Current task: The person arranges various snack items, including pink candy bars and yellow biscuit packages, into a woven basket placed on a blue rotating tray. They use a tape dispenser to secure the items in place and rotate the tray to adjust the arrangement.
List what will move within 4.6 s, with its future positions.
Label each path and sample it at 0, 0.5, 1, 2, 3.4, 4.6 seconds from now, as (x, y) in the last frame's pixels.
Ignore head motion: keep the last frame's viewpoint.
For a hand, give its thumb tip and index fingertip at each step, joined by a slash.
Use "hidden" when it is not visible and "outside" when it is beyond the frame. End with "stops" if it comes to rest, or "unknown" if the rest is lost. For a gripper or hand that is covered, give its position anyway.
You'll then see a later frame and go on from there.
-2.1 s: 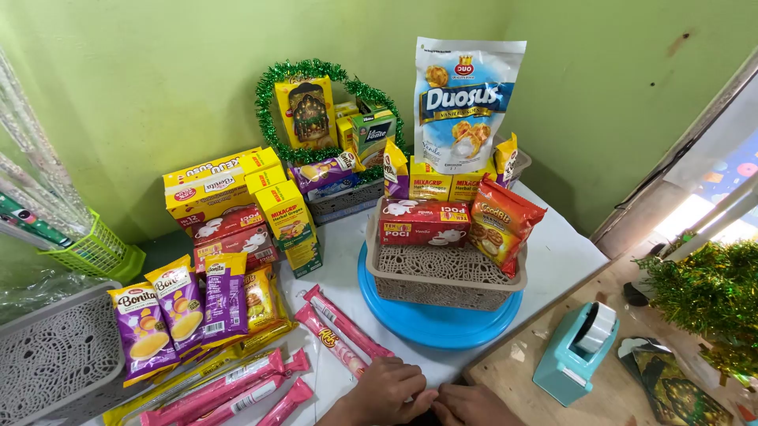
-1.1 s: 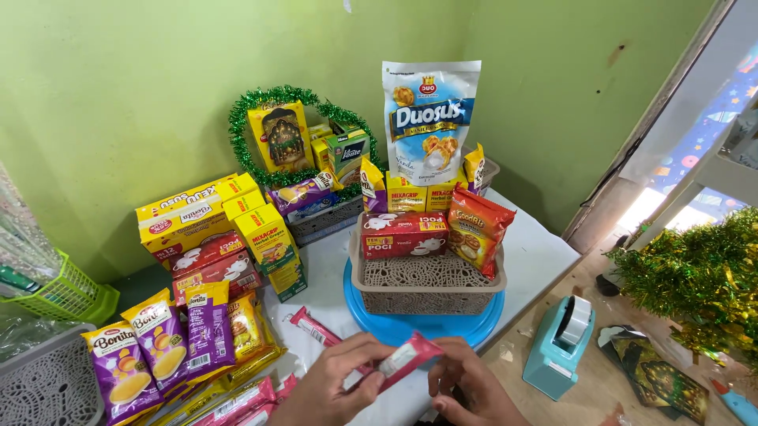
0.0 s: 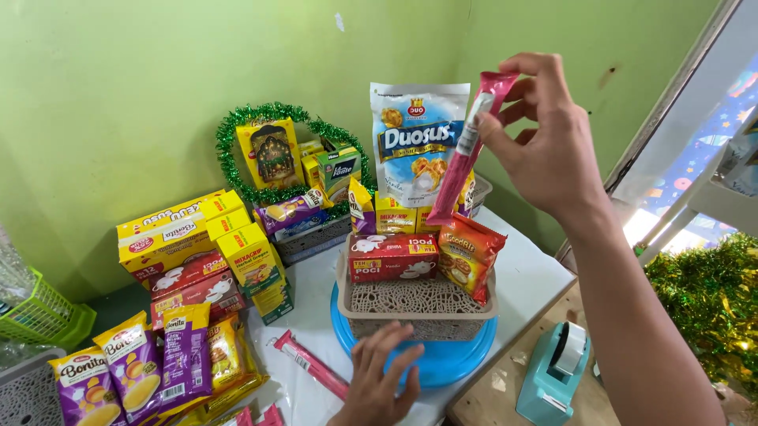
pink candy bar: (469, 144) (510, 158) (469, 242) (486, 257) (471, 241) (470, 240)
left hand: (418, 367)/(419, 347) (437, 409)/(444, 402) (445, 308)/(442, 280) (430, 277)/(435, 266) (480, 232)/(464, 202) (530, 421)/(526, 407)
right hand: (479, 119)/(505, 73) (507, 109)/(538, 111) (446, 193)/(495, 198) (495, 281)/(482, 247) (477, 252)/(481, 235) (566, 393)/(577, 362)

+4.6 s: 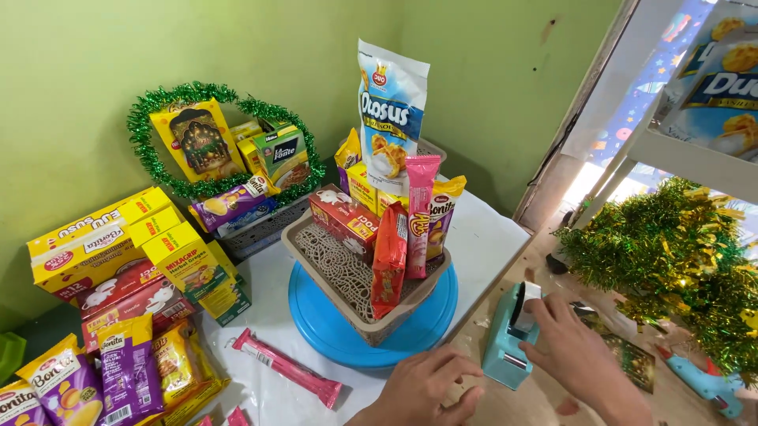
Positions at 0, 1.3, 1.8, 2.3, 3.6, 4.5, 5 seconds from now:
left hand: (482, 389)/(479, 374) (528, 374)/(495, 312) (526, 376)/(496, 314) (526, 376)/(495, 315) (527, 375)/(496, 313) (517, 364)/(518, 373) (514, 361)/(518, 370)
right hand: (522, 349)/(530, 318) (525, 319)/(526, 312) (526, 309)/(536, 292) (529, 305)/(533, 295) (518, 407)/(508, 392) (508, 403)/(503, 394) (524, 371)/(518, 352)

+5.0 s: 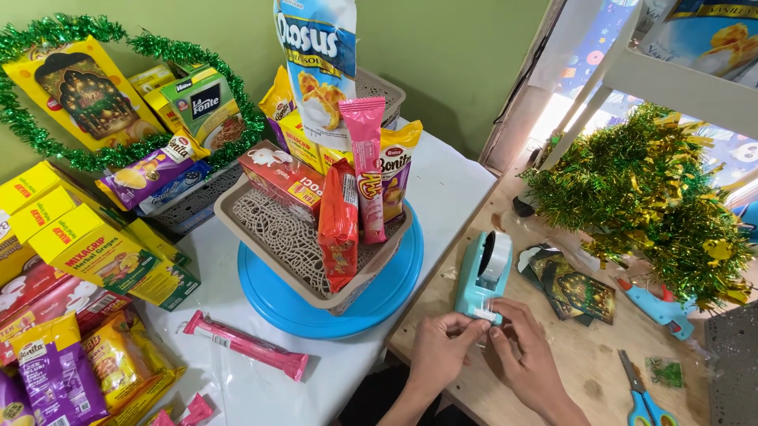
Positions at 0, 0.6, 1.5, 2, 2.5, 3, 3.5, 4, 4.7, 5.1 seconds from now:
strip of clear tape: (484, 316) (488, 332) (451, 359) (400, 295) (388, 224) (381, 200) stops
left hand: (486, 321)/(489, 329) (486, 337)/(485, 348) (449, 380)/(458, 358) (393, 311)/(377, 314) (369, 222)/(352, 234) (363, 200)/(349, 202) (360, 203)/(332, 165) stops
right hand: (496, 329)/(489, 309) (496, 333)/(490, 310) (457, 346)/(452, 303) (432, 282)/(445, 249) (405, 204)/(426, 180) (395, 188)/(425, 170) (388, 183)/(419, 170) (384, 181)/(423, 164) (383, 181)/(439, 146) (382, 175)/(436, 142)

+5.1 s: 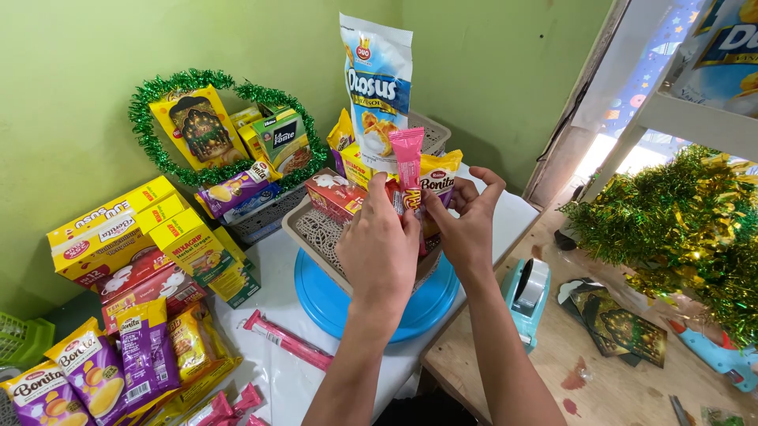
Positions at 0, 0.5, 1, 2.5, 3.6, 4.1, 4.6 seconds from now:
pink candy bar: (410, 191) (408, 191) (411, 191) (402, 146) stops
beige woven basket of snacks: (364, 241) (364, 241) (364, 241) (370, 251) (366, 258) stops
blue rotating tray: (378, 285) (378, 285) (378, 285) (376, 295) stops
left hand: (409, 215)/(384, 179) (406, 219)/(384, 181) (406, 220)/(382, 179) (326, 301)/(299, 269) (330, 316)/(323, 294) (338, 315)/(333, 297) (345, 321)/(339, 305)
right hand: (425, 194)/(472, 168) (425, 205)/(473, 170) (428, 200)/(471, 170) (461, 274)/(451, 241) (424, 309)/(408, 264) (457, 208)/(453, 189) (401, 137)/(410, 94)

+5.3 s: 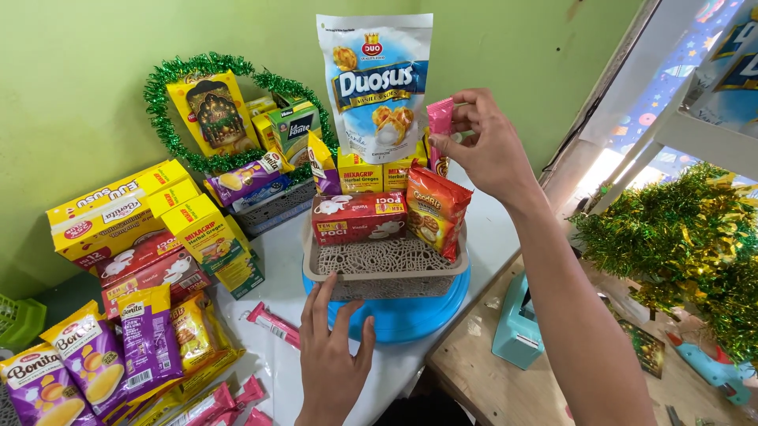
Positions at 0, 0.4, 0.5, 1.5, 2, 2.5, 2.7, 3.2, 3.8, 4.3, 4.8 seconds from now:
pink candy bar: (439, 147) (436, 194) stops
pink candy bar: (278, 327) (278, 327) (278, 327) (278, 327) (278, 327) (339, 332) (430, 328) (587, 166) (457, 203) (478, 206) (454, 204)
left hand: (370, 318)/(362, 302) (366, 318)/(361, 304) (386, 307)/(377, 287) (482, 266)/(458, 211) (302, 373)/(301, 402) (320, 357)/(320, 343) (389, 382)/(401, 358) (415, 315)/(410, 277) (367, 309)/(362, 277) stops
right hand: (433, 139)/(450, 107) (459, 159)/(459, 119) (459, 168)/(457, 134) (486, 186)/(467, 147) (417, 413)/(435, 411) (412, 406)/(401, 400) (431, 396)/(415, 347) (594, 158)/(630, 138) (447, 195)/(468, 171) (477, 208)/(507, 195) (450, 198)/(477, 192)

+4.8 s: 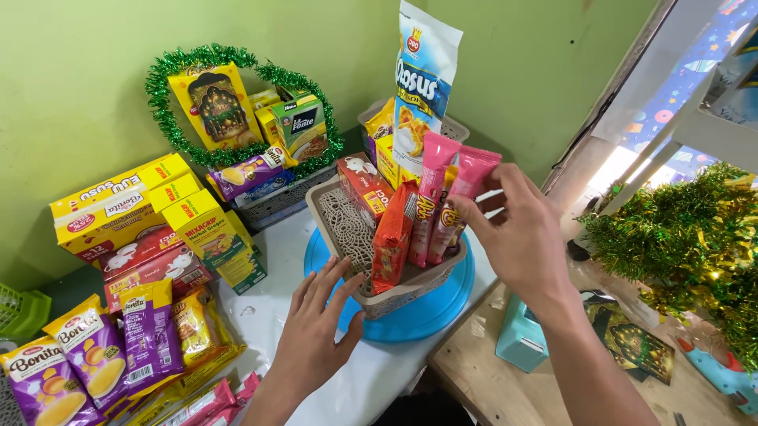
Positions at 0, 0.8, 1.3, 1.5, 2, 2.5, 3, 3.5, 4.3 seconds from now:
pink candy bar: (456, 206) (464, 189) (460, 188) (464, 186) (463, 186) (461, 186) (459, 186) stops
left hand: (361, 312)/(364, 277) (360, 306)/(368, 279) (361, 307)/(369, 283) (356, 284)/(367, 264) (399, 275)/(402, 248) (393, 289)/(397, 264) (392, 299)/(396, 272) (486, 378)/(481, 365) (526, 359)/(513, 325)
right hand: (452, 198)/(481, 192) (462, 177)/(479, 168) (455, 174)/(477, 162) (461, 171)/(477, 158) (455, 211)/(477, 183) (458, 214)/(472, 196) (454, 226)/(475, 202) (567, 315)/(566, 316) (555, 325)/(577, 327)

